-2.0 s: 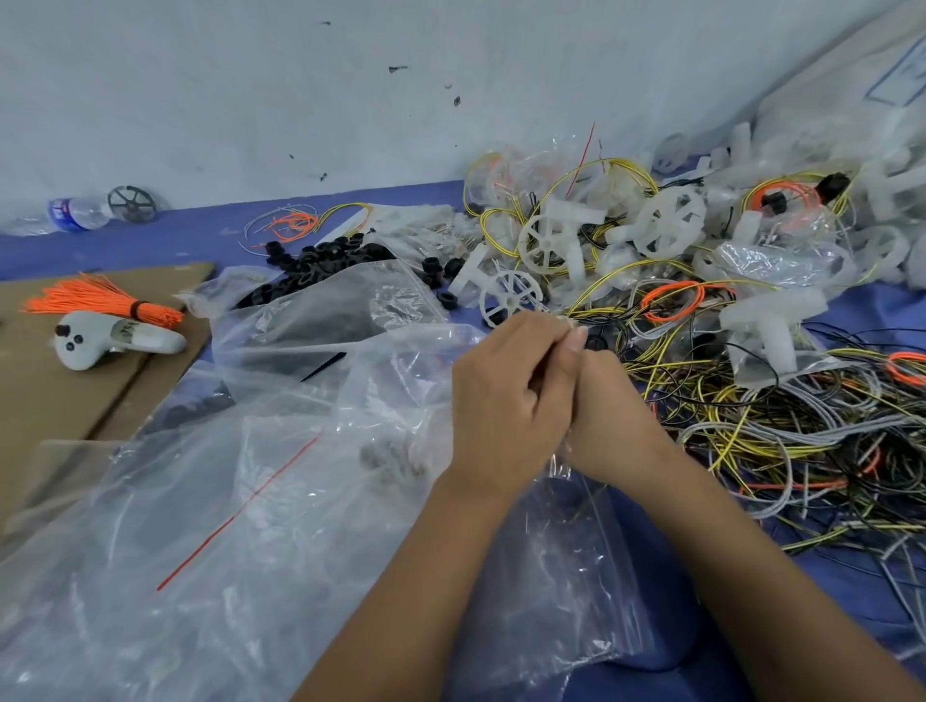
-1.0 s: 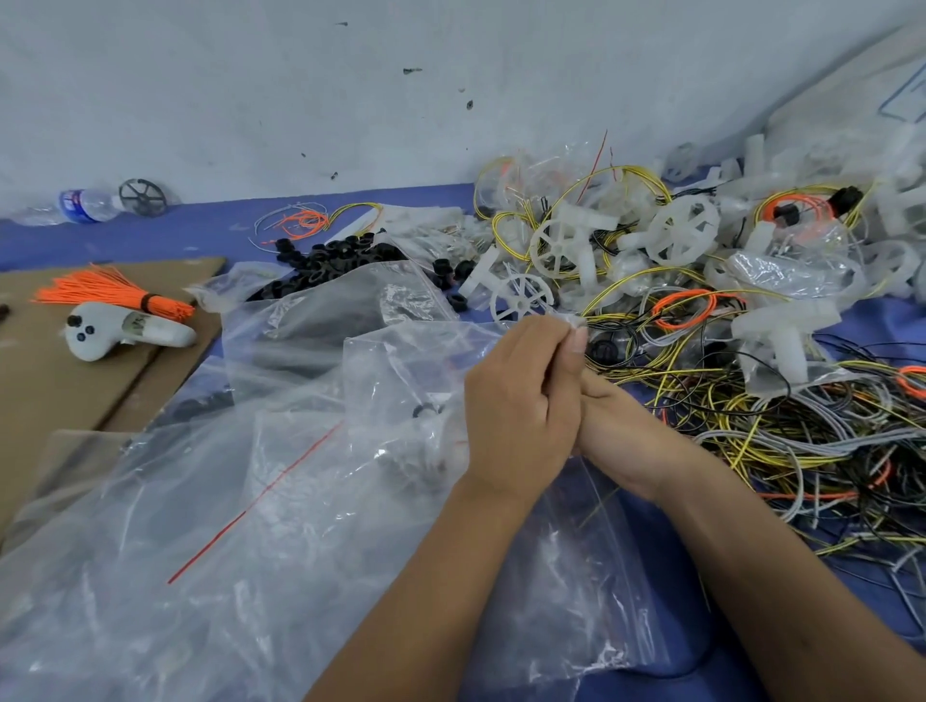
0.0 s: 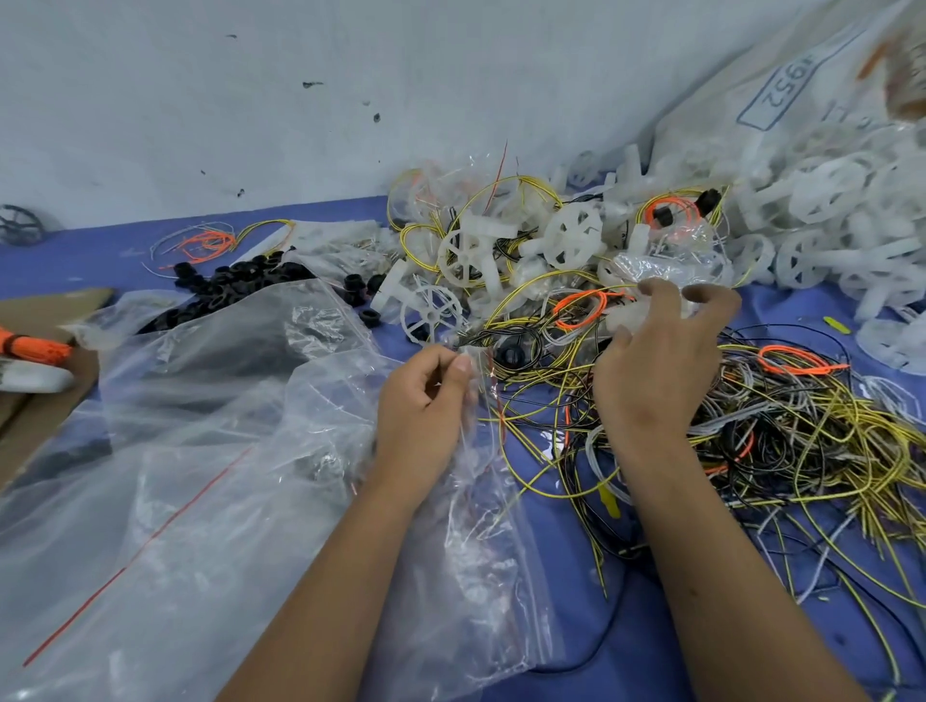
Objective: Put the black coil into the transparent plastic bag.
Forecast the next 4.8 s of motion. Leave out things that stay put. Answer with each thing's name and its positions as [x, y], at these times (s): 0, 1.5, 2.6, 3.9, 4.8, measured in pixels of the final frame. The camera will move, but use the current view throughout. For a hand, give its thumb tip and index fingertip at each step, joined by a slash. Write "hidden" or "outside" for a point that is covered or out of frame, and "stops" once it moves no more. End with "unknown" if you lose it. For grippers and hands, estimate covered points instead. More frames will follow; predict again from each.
transparent zip bag: [369, 420] [331, 422] [344, 396] [335, 387] [338, 376]
white plastic wheel with stem: [637, 314] hidden [355, 374] [295, 417] [317, 396]
white plastic wheel with stem: [531, 282] [531, 282] [531, 282] [531, 282] [495, 287]
small clear packet of parts: [333, 470] [325, 469] [310, 425] [291, 436] [283, 421]
left hand: [459, 359]/[465, 390] [475, 350]/[477, 361] [461, 350]/[468, 347] [454, 340]/[460, 344] [449, 380]/[444, 375]
right hand: [628, 338]/[643, 292] [466, 387]/[459, 379] [444, 406]/[438, 412] [411, 415]/[382, 430] [499, 312]/[466, 261]

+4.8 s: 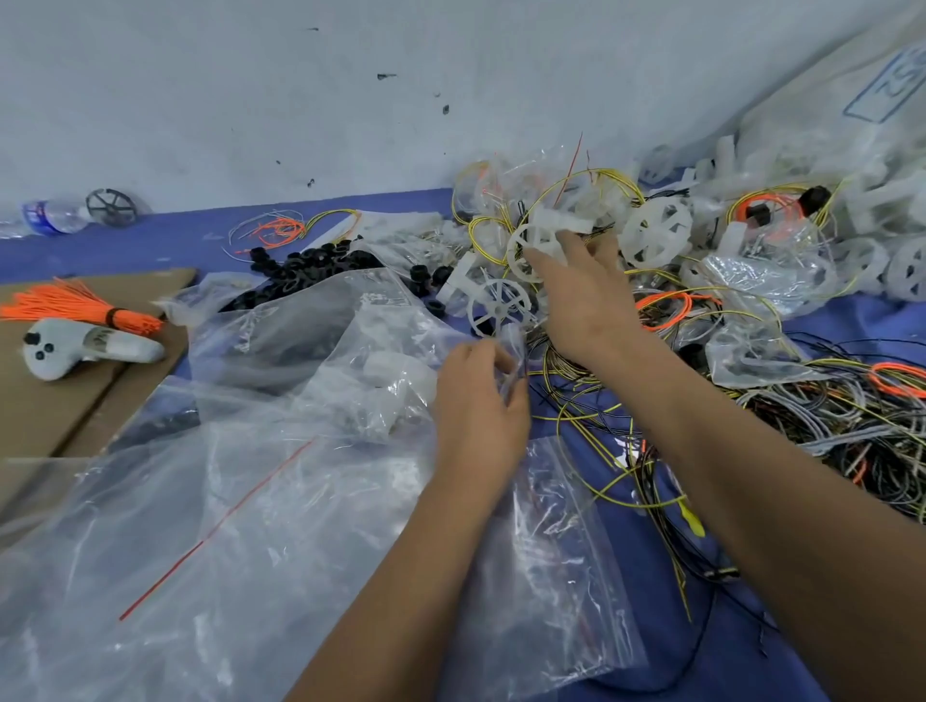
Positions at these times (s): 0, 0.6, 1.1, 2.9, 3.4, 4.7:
transparent zip bag: [408, 365] [394, 374] [400, 373] [415, 379] [404, 381] [404, 395]
white plastic wheel with stem: [396, 384] [387, 382] [388, 385] [401, 400] [389, 402] [394, 415]
white plastic wheel with stem: [572, 285] [550, 286] hidden [432, 353] [444, 355] [428, 380]
small clear packet of parts: [354, 405] [350, 413] [349, 412] [349, 409] [337, 412] [337, 436]
left hand: [518, 377]/[514, 371] [484, 349]/[497, 367] [511, 337]/[514, 344] [550, 359]/[559, 353] [541, 355]/[548, 358] [517, 365]/[521, 385]
right hand: [572, 310]/[539, 255] [599, 276]/[579, 289] [534, 353]/[534, 353] [498, 400]/[484, 385] [488, 403]/[471, 402] [518, 354]/[506, 379]

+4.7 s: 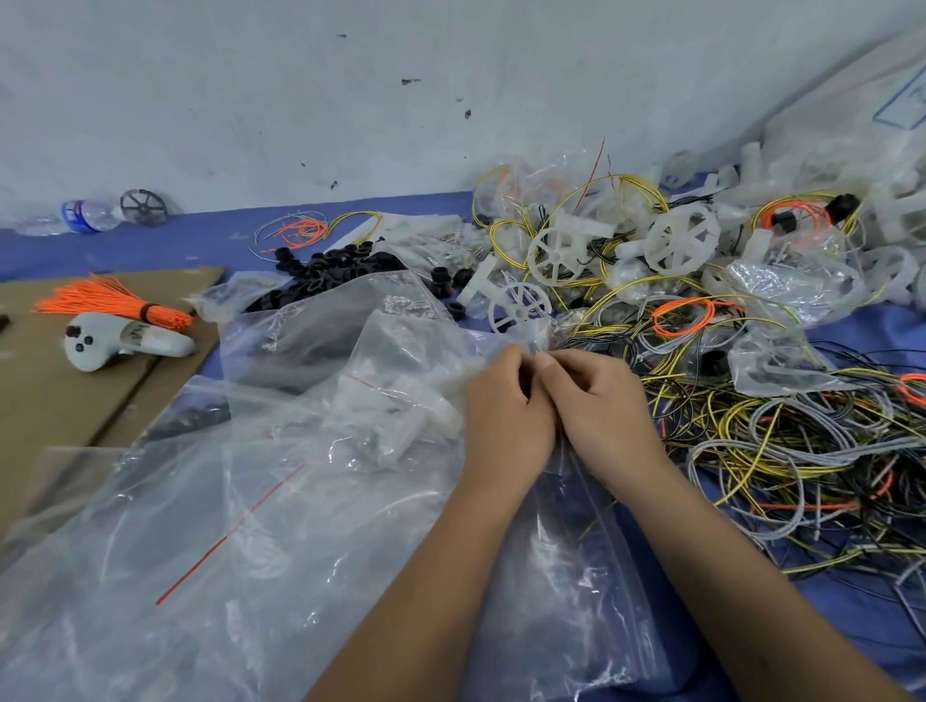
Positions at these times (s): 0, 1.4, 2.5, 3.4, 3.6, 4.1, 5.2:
orange wire coil: [683, 318] hidden [723, 348] [615, 317] [564, 387] hidden hidden
small clear packet of parts: [362, 431] [361, 438] [360, 435] [367, 437] [367, 436] [379, 423] [363, 416]
left hand: [538, 367]/[543, 387] [550, 367]/[554, 380] [553, 367]/[554, 379] [534, 348]/[542, 361] [520, 340]/[529, 348] [567, 349]/[574, 353] [543, 344]/[550, 350]
right hand: [541, 356]/[527, 380] [680, 315]/[660, 317] [710, 324]/[691, 336] [604, 299]/[613, 304] [549, 367]/[557, 370] [554, 384]/[556, 404] [546, 393]/[547, 412]

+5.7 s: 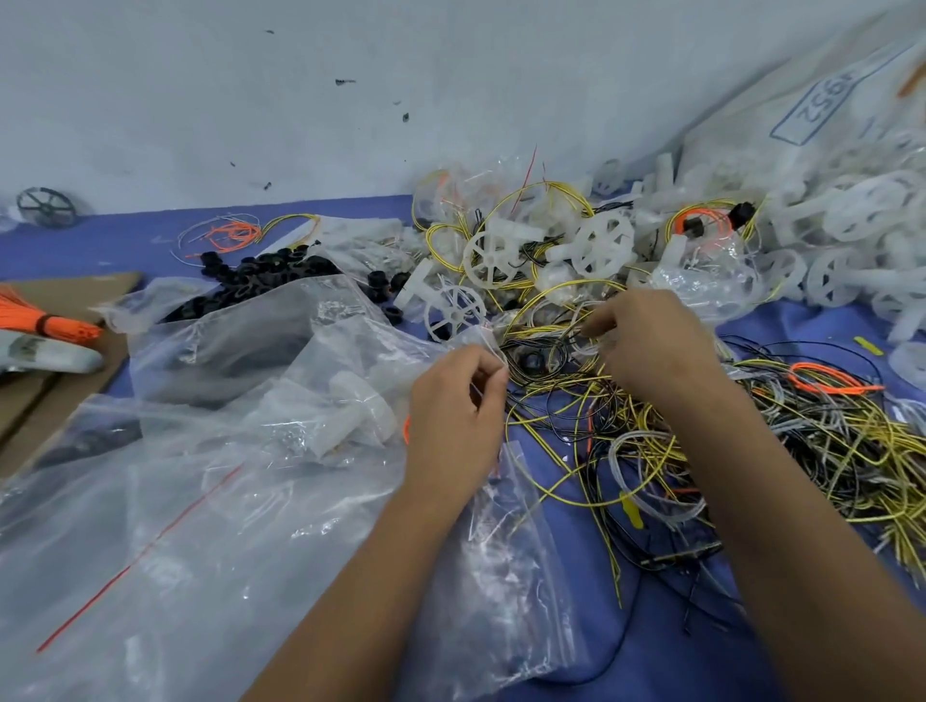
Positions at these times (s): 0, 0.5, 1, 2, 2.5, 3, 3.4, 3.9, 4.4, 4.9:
transparent zip bag: [376, 394] [376, 392] [365, 396] [375, 392] [350, 383] [349, 380] [358, 381] [372, 389] [355, 392] [350, 397]
white plastic wheel with stem: [354, 411] [356, 410] [350, 413] [356, 413] [339, 412] [337, 414] [347, 410] [352, 411] [332, 415] [331, 416]
orange wire coil: [409, 430] [407, 431] [407, 429] [407, 427] [436, 412] [464, 397] [440, 412] [410, 432] [390, 436] [399, 436]
grey wire coil: [586, 343] [587, 335] [613, 303] [568, 324] [545, 336] [483, 336] [470, 375] hidden hidden hidden
small clear packet of parts: [301, 423] [298, 423] [296, 432] [299, 429] [301, 426] [305, 423] [301, 425] [301, 426] [282, 431] [278, 428]
left hand: [499, 371]/[502, 386] [498, 370]/[503, 384] [471, 358]/[481, 370] [504, 356]/[508, 354] [425, 334]/[436, 347] [412, 333]/[424, 340] [439, 335]/[448, 345] [503, 359]/[508, 363] [461, 348]/[469, 349] [466, 347]/[472, 354]
right hand: [620, 345]/[577, 335] [582, 330]/[586, 331] [652, 247]/[639, 248] [497, 358]/[483, 356] [563, 324]/[552, 320] [531, 337]/[527, 339] [489, 371]/[486, 381] [497, 378]/[502, 402] [460, 406]/[437, 421] [456, 393]/[454, 415]

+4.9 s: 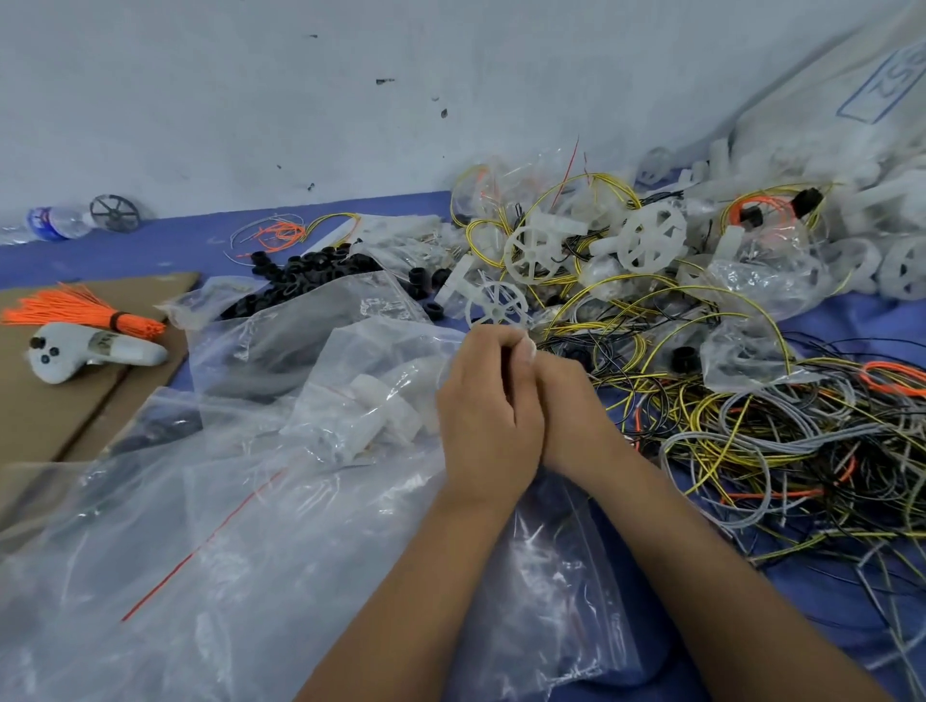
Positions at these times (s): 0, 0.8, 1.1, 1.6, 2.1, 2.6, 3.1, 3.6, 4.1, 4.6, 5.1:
transparent zip bag: [398, 391] [421, 390] [417, 391] [409, 392] [404, 389] [393, 390] [392, 391] [393, 389] [386, 393] [393, 392] [423, 386]
white plastic wheel with stem: [379, 410] [384, 405] [382, 407] [378, 408] [375, 409] [373, 413] [374, 415] [372, 411] [372, 411] [376, 412] [411, 404]
orange wire coil: [445, 430] [457, 430] [459, 429] [442, 430] [434, 430] [433, 438] [433, 446] hidden hidden hidden hidden
black wire coil: [573, 352] [563, 348] [565, 356] [575, 371] [649, 226] [658, 224] [558, 330] [563, 338] [547, 364] [531, 390] hidden
small clear packet of parts: [330, 420] [338, 424] [332, 430] [330, 426] [322, 426] [323, 427] [316, 425] [321, 422] [326, 429] [326, 426] [368, 417]
left hand: [511, 342]/[518, 349] [571, 402]/[568, 398] [602, 406]/[567, 430] [540, 370]/[523, 409] [532, 376]/[496, 365] [509, 388]/[495, 368] [499, 388]/[495, 384] [480, 402]/[479, 381] [469, 353]/[482, 348] [489, 342]/[494, 338] [559, 354]/[569, 351]
right hand: [500, 388]/[499, 410] [591, 346]/[573, 341] [595, 358]/[579, 351] [591, 364]/[589, 354] [681, 215]/[682, 212] [677, 225]/[688, 235] [575, 318]/[583, 314] [581, 325]/[586, 320] [561, 341]/[563, 335] [527, 379]/[520, 385] [537, 380]/[542, 401]

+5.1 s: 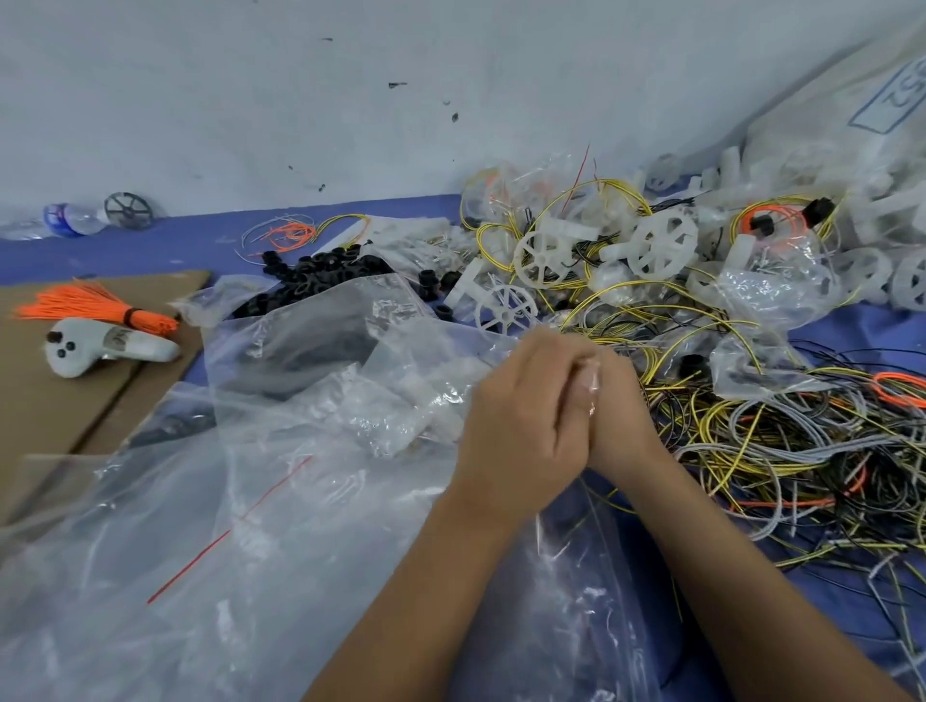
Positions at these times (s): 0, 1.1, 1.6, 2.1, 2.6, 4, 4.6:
transparent zip bag: [434, 388] [469, 382] [425, 379] [412, 379] [412, 381] [397, 388] [459, 359]
white plastic wheel with stem: [422, 405] [447, 407] [431, 406] [414, 406] [397, 405] [379, 406] hidden
black wire coil: hidden [527, 378] [538, 376] [533, 407] hidden hidden [488, 359]
left hand: [570, 359]/[580, 356] [428, 414]/[425, 311] [576, 378]/[529, 356] [507, 363]/[498, 342] [539, 352]/[546, 354] [508, 343]/[512, 340] [430, 280]/[422, 277]
right hand: [546, 383]/[551, 404] [498, 393]/[496, 338] [578, 389]/[545, 390] [538, 405]/[556, 369] [524, 391]/[532, 411] [514, 384]/[492, 366] [581, 310]/[555, 350]

